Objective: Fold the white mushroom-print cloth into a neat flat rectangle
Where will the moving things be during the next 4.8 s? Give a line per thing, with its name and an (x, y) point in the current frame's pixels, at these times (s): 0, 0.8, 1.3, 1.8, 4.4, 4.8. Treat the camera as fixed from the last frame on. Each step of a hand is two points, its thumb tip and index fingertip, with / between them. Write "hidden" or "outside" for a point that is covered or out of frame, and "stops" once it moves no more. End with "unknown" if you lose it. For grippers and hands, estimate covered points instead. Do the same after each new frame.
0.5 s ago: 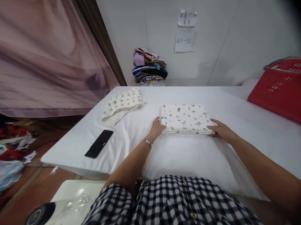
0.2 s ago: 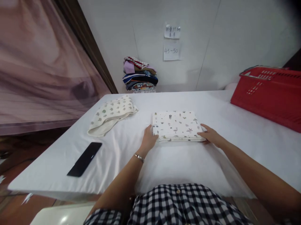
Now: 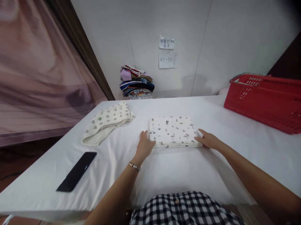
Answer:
folded white cloth with small animal and plant print: (173, 131) (173, 133) (173, 133) (173, 132) (184, 141) (183, 143)
left hand: (155, 140)/(149, 130) (166, 125)/(159, 119) (163, 125)/(158, 119) (155, 132)/(148, 127) (167, 139)/(165, 139) (165, 140)/(164, 139)
right hand: (195, 136)/(198, 128) (174, 123)/(176, 116) (174, 122)/(176, 116) (193, 130)/(197, 126) (186, 128)/(186, 127) (185, 129)/(185, 129)

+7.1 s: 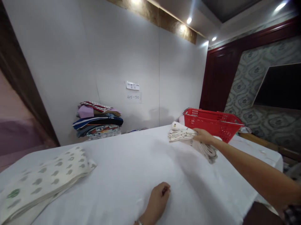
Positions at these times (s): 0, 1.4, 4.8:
folded white cloth with small animal and plant print: (190, 136) (209, 131) hidden
white mushroom-print cloth: (42, 181) (42, 181) (91, 165)
left hand: (169, 190)/(172, 191) (168, 189)/(170, 193) (111, 151)/(114, 152)
right hand: (195, 137)/(191, 133) (206, 125)/(207, 124) (148, 179)/(142, 185)

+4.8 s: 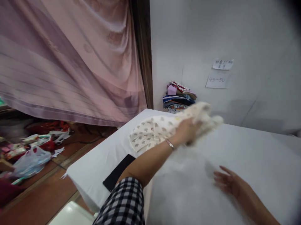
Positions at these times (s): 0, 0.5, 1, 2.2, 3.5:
white mushroom-print cloth: (169, 127) (217, 191) (219, 207) (258, 192) (268, 217)
left hand: (199, 126)/(198, 128) outside (186, 155)/(182, 143) (173, 143)/(177, 142) (215, 158)/(208, 159)
right hand: (225, 175)/(214, 173) (241, 195)/(234, 190) (250, 221)/(232, 199) outside outside

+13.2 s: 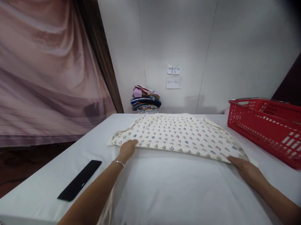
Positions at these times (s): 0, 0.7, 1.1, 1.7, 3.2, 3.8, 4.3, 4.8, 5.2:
white mushroom-print cloth: (176, 134) (175, 147) (168, 146) (159, 148) (164, 150) (160, 150) stops
left hand: (131, 147)/(137, 142) (138, 160)/(145, 150) (185, 156)/(188, 155) (160, 134)/(169, 136) (156, 146)/(155, 148) (152, 147)/(155, 148) (148, 146)/(147, 139) (152, 149)/(151, 140) (151, 149)/(147, 139)

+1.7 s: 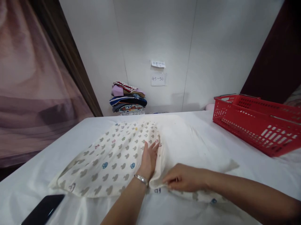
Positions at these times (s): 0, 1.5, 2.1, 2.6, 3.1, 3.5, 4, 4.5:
white mushroom-print cloth: (148, 156) (154, 159) (149, 158) (149, 159) (149, 160) (148, 158) stops
left hand: (149, 141)/(160, 141) (145, 159)/(144, 160) (140, 159)/(143, 160) (135, 160)/(133, 150) (140, 163)/(138, 151) (138, 163)/(133, 150) (135, 164)/(131, 150) (134, 162)/(129, 150)
right hand: (170, 179)/(167, 183) (172, 139)/(172, 141) (174, 133)/(176, 135) (169, 128)/(168, 129) (150, 156)/(150, 150) (144, 157)/(145, 148) (140, 168)/(136, 159) (136, 170)/(136, 158)

